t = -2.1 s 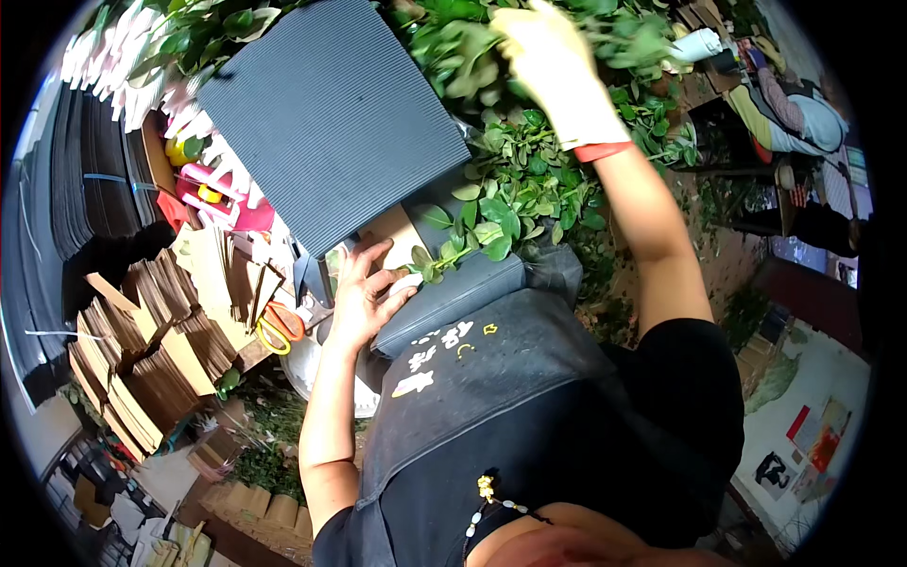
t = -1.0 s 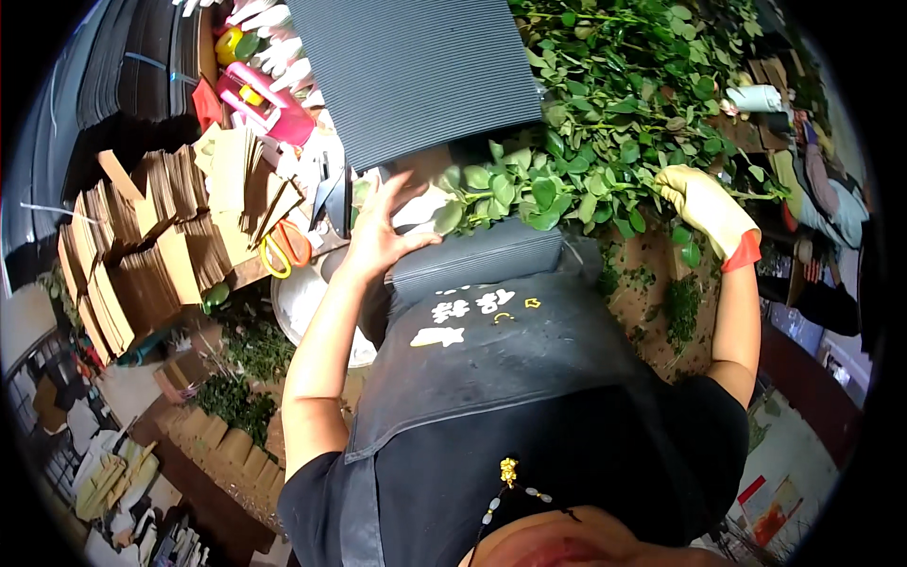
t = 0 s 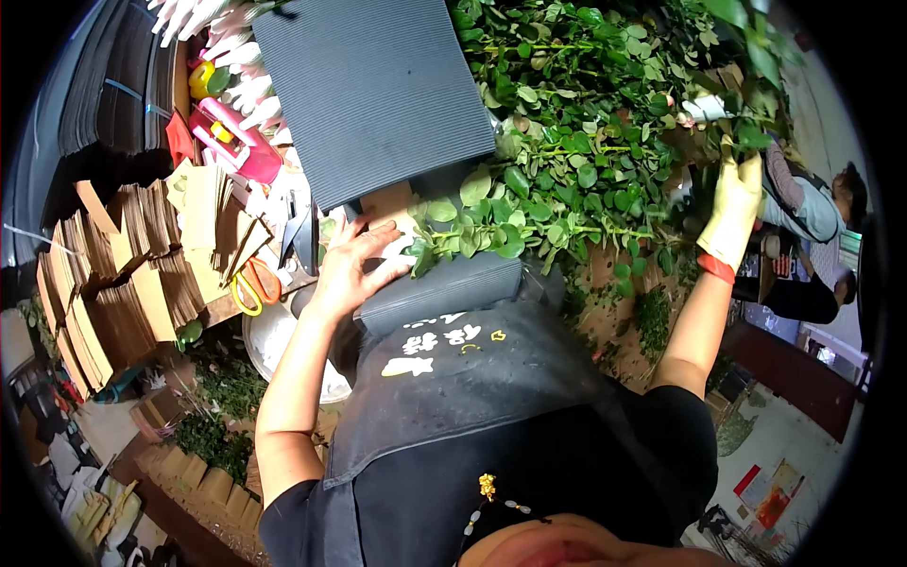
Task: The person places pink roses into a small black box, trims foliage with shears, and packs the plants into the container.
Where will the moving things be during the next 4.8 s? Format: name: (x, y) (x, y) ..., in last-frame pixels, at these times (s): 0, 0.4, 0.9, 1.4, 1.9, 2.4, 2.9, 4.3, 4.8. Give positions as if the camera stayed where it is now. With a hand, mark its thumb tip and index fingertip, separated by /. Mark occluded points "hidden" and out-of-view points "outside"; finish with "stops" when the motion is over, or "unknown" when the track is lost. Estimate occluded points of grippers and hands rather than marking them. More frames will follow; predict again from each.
leafy pink rose: (737, 57) (504, 195) (505, 218) (505, 218) hidden hidden hidden hidden hidden
leafy pink rose: hidden hidden (535, 101) (638, 77) (500, 180) (491, 195) (491, 195) hidden hidden
leafy pink rose: hidden hidden hidden hidden hidden (504, 49) (600, 48) (557, 38) (488, 188)
left hand: (402, 270)/(397, 234) (390, 248)/(363, 210) (389, 257)/(381, 222) (387, 238)/(380, 225) (390, 230)/(372, 204) (382, 237)/(367, 214) (382, 236)/(371, 204) (379, 237)/(364, 214) (384, 236)/(368, 207)
right hand: (727, 155)/(732, 135) (524, 183)/(522, 185) (547, 104)/(534, 88) (699, 116)/(699, 90) (531, 173)/(521, 166) (520, 63)/(502, 50) (645, 62)/(626, 30) (577, 45)/(558, 20) (553, 176)/(521, 164)

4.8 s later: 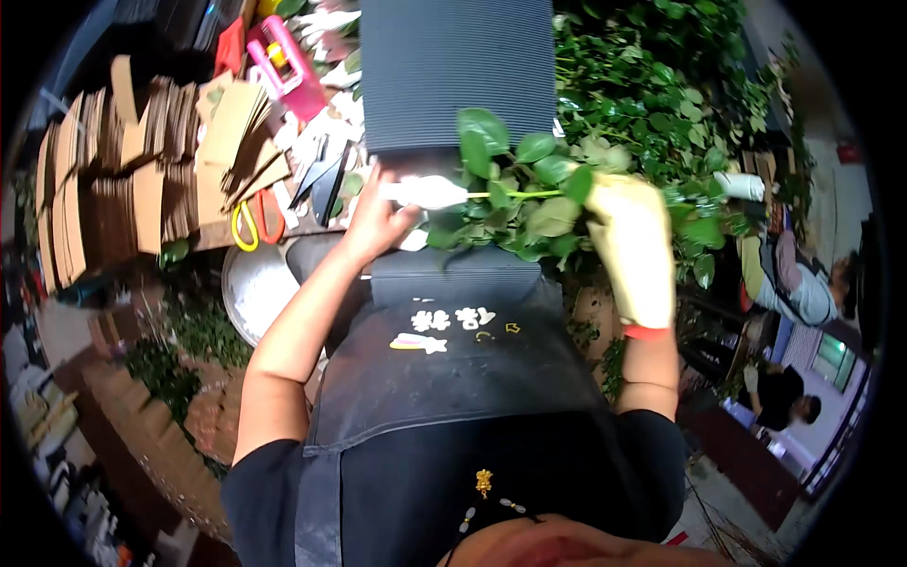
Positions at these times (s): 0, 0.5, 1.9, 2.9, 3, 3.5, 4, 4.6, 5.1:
leafy pink rose: (553, 191) (517, 166) (503, 170) stops
white mesh bud sleeve: hidden hidden (412, 216) (382, 267) (378, 269) (343, 274) (371, 283) (298, 234) (298, 234)
left hand: (415, 206)/(408, 173) (432, 199)/(417, 164) (333, 167)/(339, 176) (414, 224)/(394, 240) (411, 223)/(394, 241) (379, 235)/(360, 240) (389, 237)/(387, 253) (442, 245)/(401, 177) (435, 248)/(398, 187)
right hand: (601, 205)/(578, 183) (472, 201)/(482, 178) (464, 181)/(473, 160) (458, 220)/(462, 215) (457, 223)/(460, 216) (469, 226)/(478, 224) (454, 234)/(459, 228) (437, 232)/(436, 223) (465, 223)/(467, 211)

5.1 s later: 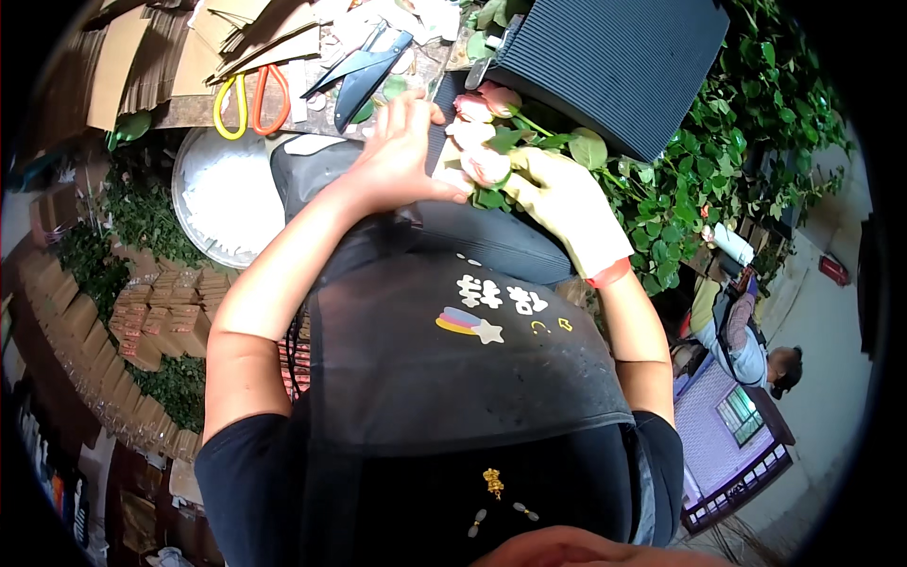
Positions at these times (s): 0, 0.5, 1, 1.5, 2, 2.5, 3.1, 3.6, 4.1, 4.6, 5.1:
leafy pink rose: (584, 150) (584, 150) (584, 150) (584, 150) (584, 150) (594, 164) (578, 161) (581, 156) (575, 155) (596, 173) (596, 173)
left hand: (455, 193)/(436, 113) (506, 205)/(511, 165) (421, 145)/(424, 130) (454, 193)/(440, 106) (450, 197)/(449, 144) (454, 175)/(451, 147) (450, 176)/(451, 116) (462, 149)/(445, 125) (458, 148)/(430, 87) (436, 118)/(431, 99) (428, 115)/(426, 96)
right hand: (508, 182)/(509, 168) (517, 194)/(510, 178) (509, 205)/(508, 178) (481, 192)/(497, 193) (484, 172)/(486, 168) (533, 135)/(543, 138) (483, 147)/(482, 140) (496, 134)/(502, 121) (475, 129)/(477, 123) (656, 148)/(634, 125) (662, 80)/(659, 67)

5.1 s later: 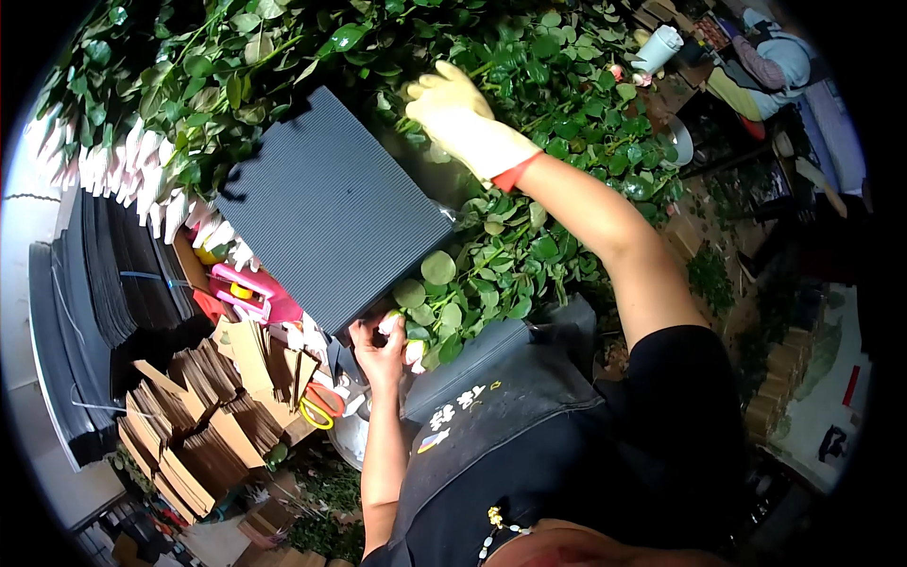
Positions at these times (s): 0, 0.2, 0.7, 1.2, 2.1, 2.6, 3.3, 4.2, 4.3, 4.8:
leafy pink rose: hidden hidden hidden (475, 118) (457, 59) (495, 52) (497, 44) (474, 242) stops
white mesh bud sleeve: hidden hidden hidden hidden hidden (394, 120) (412, 110) (393, 307) (393, 304) (382, 309)
left hand: (399, 324)/(387, 316) (398, 322)/(384, 316) (399, 321)/(387, 314) (400, 317)/(389, 312) (397, 317)/(385, 314) (402, 313)/(389, 308) (408, 311)/(394, 307) (407, 310)/(393, 300) (409, 310)/(395, 302) (354, 326)/(358, 322)
right hand: (430, 120)/(418, 117) (470, 105)/(457, 100) (516, 89)/(504, 88) (488, 121)/(489, 118) (551, 22)/(526, 16) (608, 5)/outside (617, 10)/(591, 2) (428, 285)/(434, 275) stops

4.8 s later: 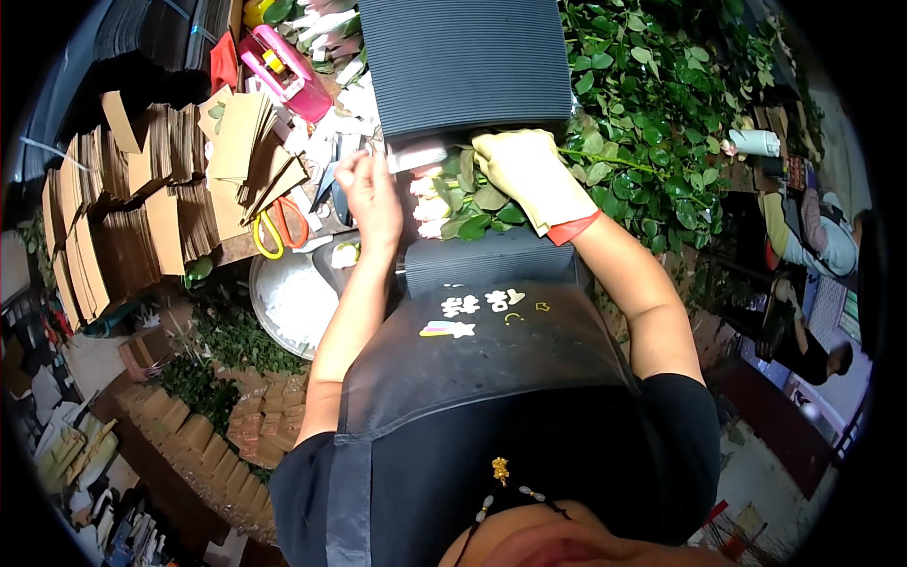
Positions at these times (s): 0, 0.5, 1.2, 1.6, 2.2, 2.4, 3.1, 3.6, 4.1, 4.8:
black corrugated wrapping sheet: (468, 78) (468, 78) (468, 78) (468, 78) (484, 172) (485, 214) (489, 173) (491, 143) (486, 144) (486, 166)
brown cardboard piece: hidden hidden hidden hidden hidden hidden hidden (209, 154) (391, 220) (441, 194)
left hand: (373, 157)/(375, 158) (442, 173)/(422, 153) (439, 170)/(417, 156) (438, 177)/(424, 160) (426, 174)/(418, 151) (404, 185)/(399, 177) (475, 223)/(485, 159) (489, 208)/(497, 158) (480, 219)/(484, 162) (364, 181)/(368, 161)
right hand: (475, 156)/(489, 156) (478, 156)/(490, 151) (450, 163)/(454, 148) (437, 173)/(441, 159) (562, 158)/(535, 140) (497, 200)/(485, 148) (477, 257)/(465, 232) (252, 132)/(239, 119) (455, 188)/(450, 172) (452, 190)/(479, 202)

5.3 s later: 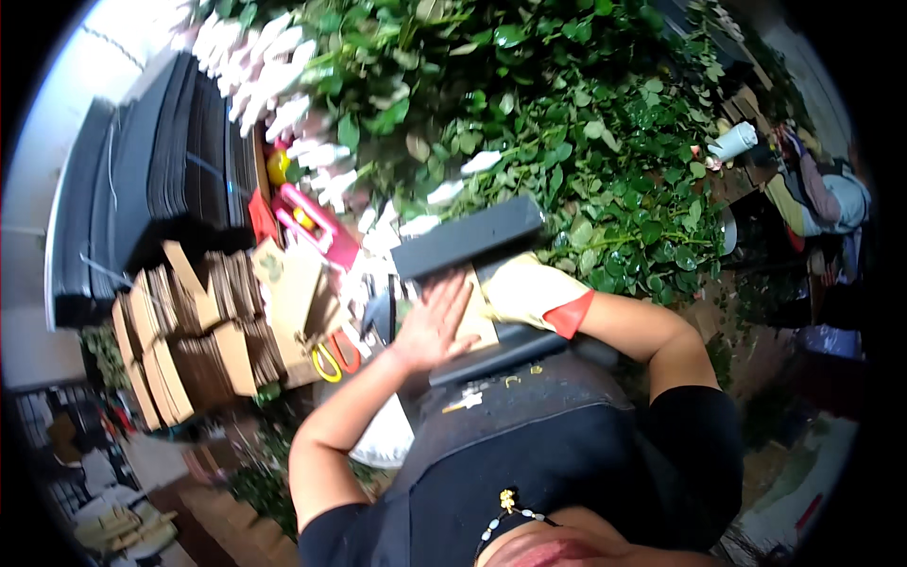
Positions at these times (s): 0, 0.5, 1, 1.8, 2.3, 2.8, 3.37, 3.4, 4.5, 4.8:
leafy pink rose: hidden (443, 22) (452, 145) (555, 308) (559, 313) (570, 316) stops
leafy pink rose: hidden hidden (365, 198) (514, 255) (494, 255) (474, 253) (560, 292) (565, 289) stops
bunch of sleeved roses: hidden hidden hidden hidden hidden (421, 87) (421, 87) (421, 87) (446, 38) (433, 41)
left hand: (475, 337)/(465, 282) (471, 330)/(469, 289) (464, 333)/(461, 302) (452, 315)/(454, 297) (478, 352)/(473, 330) (472, 356)/(472, 330) (471, 356)/(466, 314) stops
right hand: (489, 310)/(502, 299) (468, 39)/(473, 19) (507, 97)/(507, 95) (626, 290)/(604, 280) (617, 300)/(609, 279) (569, 205)/(544, 196) (612, 294)/(607, 282) (616, 296)/(604, 279) (528, 58)/(513, 45) (533, 19)/(524, 5)

